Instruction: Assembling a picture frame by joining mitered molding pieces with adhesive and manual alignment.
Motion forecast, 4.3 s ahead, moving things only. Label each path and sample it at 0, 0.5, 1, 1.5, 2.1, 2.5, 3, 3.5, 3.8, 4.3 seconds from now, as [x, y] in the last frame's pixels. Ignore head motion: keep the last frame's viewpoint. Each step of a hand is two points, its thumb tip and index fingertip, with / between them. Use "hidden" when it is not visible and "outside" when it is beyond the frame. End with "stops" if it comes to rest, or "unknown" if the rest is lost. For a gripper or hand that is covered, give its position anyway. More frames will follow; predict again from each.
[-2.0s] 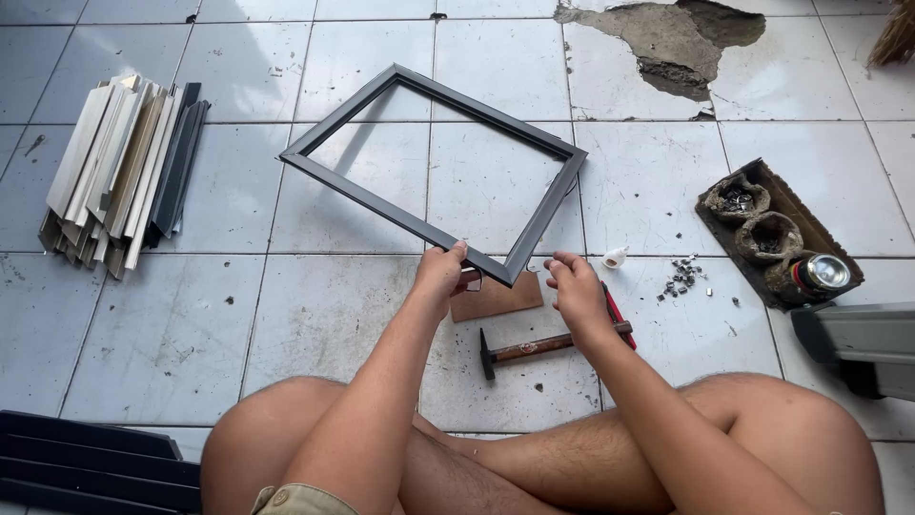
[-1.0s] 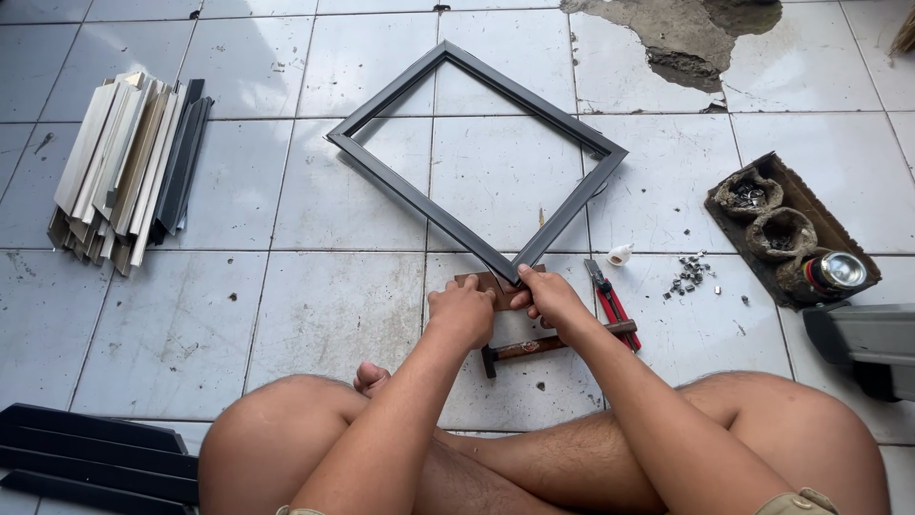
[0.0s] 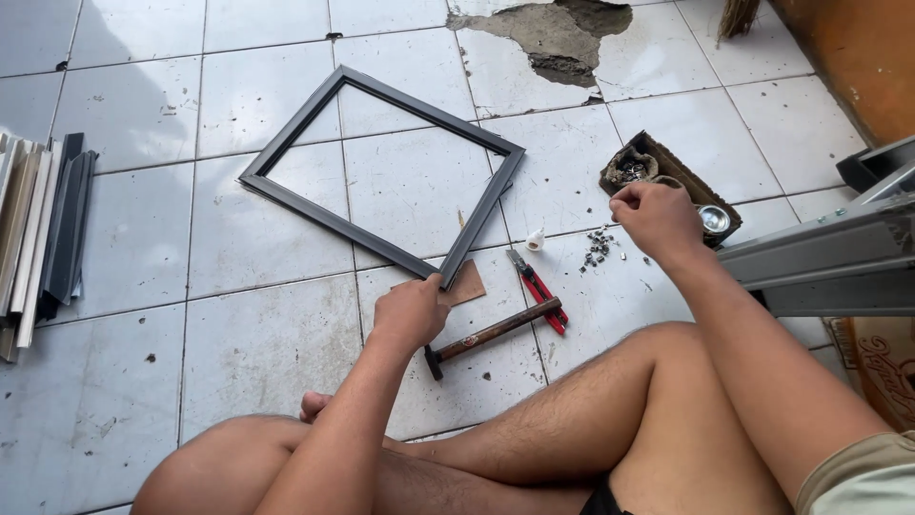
small metal V-nail: hidden hidden hidden [571, 250] [450, 248] [435, 264] [434, 266] stops
left hand: [434, 308]/[433, 283] [435, 319]/[434, 287] [435, 320]/[435, 287] [437, 318]/[438, 284] [438, 320]/[438, 286] stops
right hand: [619, 210]/[618, 207] [605, 264]/[602, 264] [611, 256]/[610, 267] [571, 257]/[576, 250] [458, 256]/[449, 248] [441, 265]/[433, 260] [441, 265]/[427, 228] [437, 268]/[430, 258] [436, 265]/[433, 262] [436, 269]/[432, 268]

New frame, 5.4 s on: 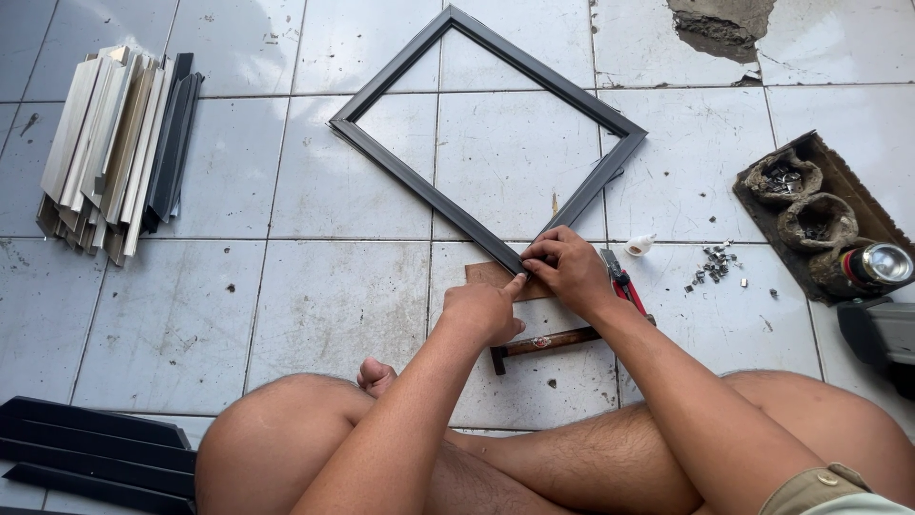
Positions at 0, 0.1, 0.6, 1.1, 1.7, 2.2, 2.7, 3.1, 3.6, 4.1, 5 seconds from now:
wooden-handled hammer: [555, 340] [555, 340] [555, 340] [576, 335] [572, 293] [554, 290] [563, 274] [561, 288] [557, 289] [584, 304] [560, 355]
left hand: [517, 324]/[516, 283] [517, 325]/[516, 283] [518, 322]/[519, 286] [491, 302]/[487, 304] [521, 327]/[529, 286] [514, 319]/[522, 286] [513, 317]/[524, 284] [511, 317]/[522, 283] [511, 317]/[524, 284] [507, 292]/[517, 283] [504, 285]/[503, 280]
right hand: [528, 265]/[525, 259] [528, 265]/[525, 260] [538, 260]/[533, 247] [546, 362]/[547, 345] [571, 298]/[559, 264] [556, 296]/[533, 266] [561, 290]/[554, 246] [561, 297]/[546, 263] [553, 300]/[540, 263] [566, 306]/[572, 296] [732, 317]/[729, 311]

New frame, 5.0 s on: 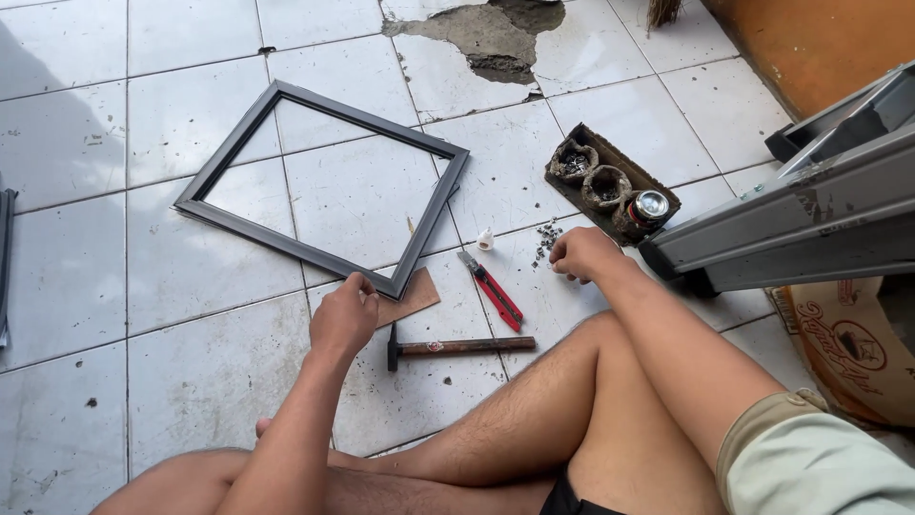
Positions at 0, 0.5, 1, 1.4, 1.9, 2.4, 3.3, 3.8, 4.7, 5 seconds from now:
wooden-handled hammer: [450, 346] [450, 346] [450, 346] [450, 346] [450, 346] [450, 346] [438, 280] [412, 288] [407, 297] [409, 300]
small metal V-nail: hidden [554, 257] [434, 260] [387, 280] [387, 292] [387, 294] [387, 292] hidden hidden hidden
left hand: [369, 300]/[368, 298] [374, 300]/[368, 296] [375, 304]/[370, 297] [365, 310]/[360, 284] [368, 316]/[361, 288] [368, 317]/[361, 290] [378, 336]/[391, 304] [383, 341]/[393, 307] [376, 343]/[393, 309] [375, 345]/[394, 311]
right hand: [558, 269]/[555, 265] [563, 264]/[560, 264] [441, 268]/[436, 262] [404, 280]/[388, 275] [393, 291]/[376, 264] [393, 292]/[380, 261] [427, 286]/[424, 272] [401, 289]/[387, 264] [400, 298]/[386, 276] [404, 301]/[393, 282]

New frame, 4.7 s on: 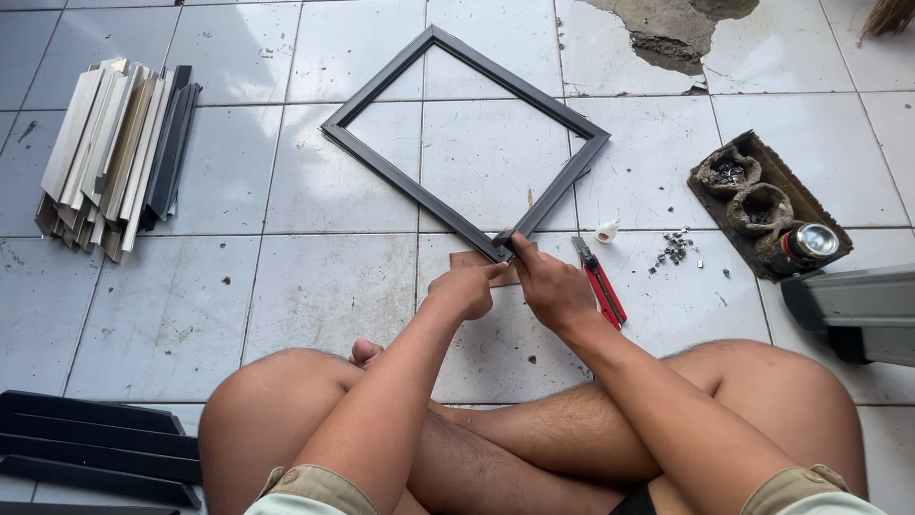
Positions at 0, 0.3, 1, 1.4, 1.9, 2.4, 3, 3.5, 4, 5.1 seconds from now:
dark gray picture frame: [466, 140] [466, 140] [466, 140] [466, 140] [462, 137] [517, 141] [492, 133] [468, 136] [479, 132] [489, 132]
wooden-handled hammer: [525, 260] [526, 263] [527, 265] [554, 325] [539, 332] stops
left hand: [475, 294]/[498, 268] [474, 296]/[498, 270] [471, 294]/[496, 269] [487, 257]/[480, 254] [483, 268]/[502, 231] [494, 277]/[506, 223] [462, 189]/[487, 192] [453, 215]/[442, 221] [455, 215]/[447, 220] [452, 204]/[462, 217]
right hand: [518, 259]/[509, 233] [519, 263]/[512, 241] [520, 263]/[519, 251] [520, 323]/[523, 316] [523, 268]/[521, 266] [589, 191]/[589, 186] [493, 256]/[479, 253] [516, 239]/[508, 249] [535, 215]/[540, 210] [521, 255]/[515, 263]

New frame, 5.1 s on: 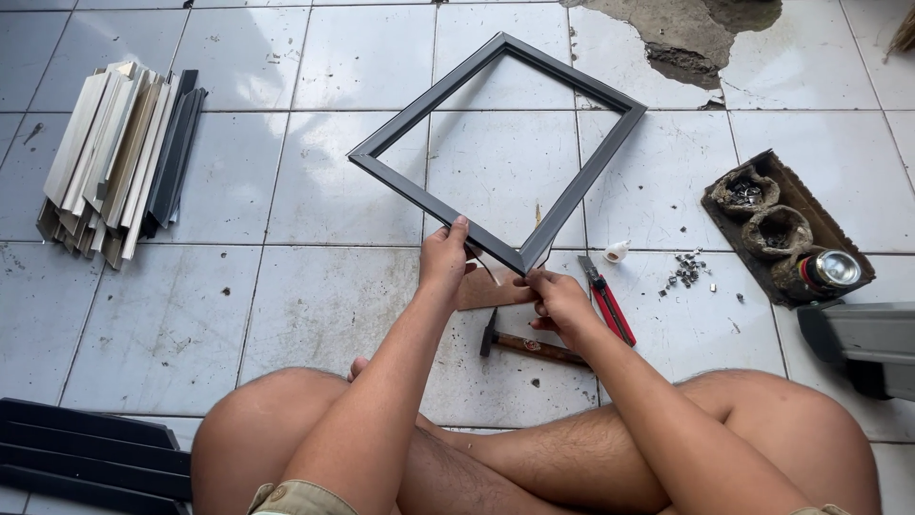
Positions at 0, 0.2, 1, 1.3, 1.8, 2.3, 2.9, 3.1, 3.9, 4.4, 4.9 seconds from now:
small metal V-nail: hidden hidden hidden hidden hidden hidden hidden hidden [524, 242] [500, 262] [498, 265]
left hand: [462, 221]/[472, 234] [448, 215]/[455, 225] [513, 286]/[514, 292] [490, 320]/[481, 293] [497, 322]/[483, 282] [508, 323]/[499, 283] [508, 322]/[500, 285] [510, 321]/[502, 284] [508, 316]/[500, 283] stops
right hand: [531, 276]/[525, 283] [585, 251]/[559, 278] [527, 251]/[521, 277] [533, 267]/[533, 263] [561, 264]/[557, 247] [704, 300]/[701, 295] [685, 311]/[680, 310] [686, 310]/[682, 310] [531, 254]/[527, 243] [507, 265]/[505, 261] [503, 268]/[498, 261]

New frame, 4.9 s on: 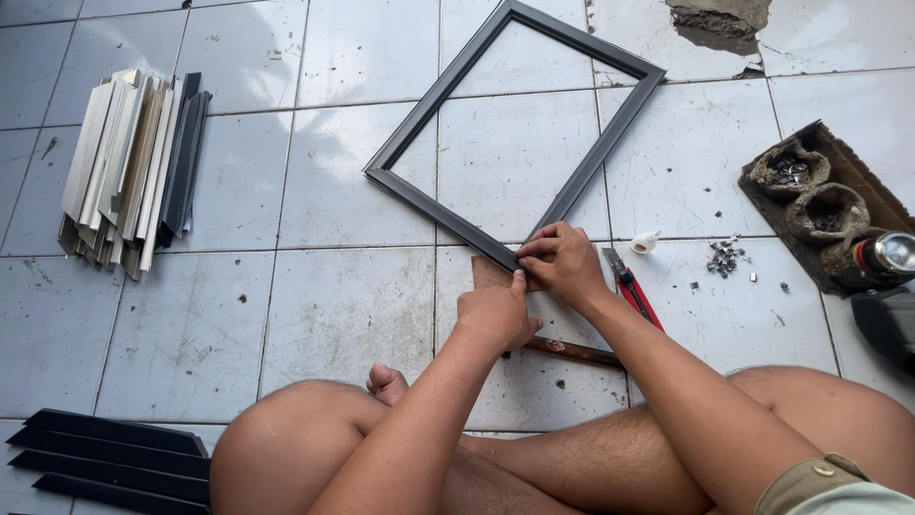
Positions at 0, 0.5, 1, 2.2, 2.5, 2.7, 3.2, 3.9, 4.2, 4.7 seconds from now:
wooden-handled hammer: [568, 349] [572, 348] [587, 274] [556, 267] [557, 269] [549, 280] [548, 282] [574, 298] [574, 370] [596, 397]
left hand: [531, 320]/[515, 278] [521, 312]/[513, 280] [513, 310]/[512, 274] [509, 310]/[521, 277] [510, 314]/[520, 278] [510, 313]/[519, 277] [508, 316]/[516, 280] [512, 295]/[517, 288] [510, 274]/[509, 277] [525, 291]/[516, 321]
right hand: [524, 262]/[518, 255] [540, 349]/[544, 327] [584, 299]/[587, 282] [555, 280]/[546, 238] [555, 282]/[549, 240] [546, 289]/[532, 254] [545, 291]/[531, 257] [565, 313]/[570, 313] [574, 389]/[566, 370] [807, 301]/[802, 292]

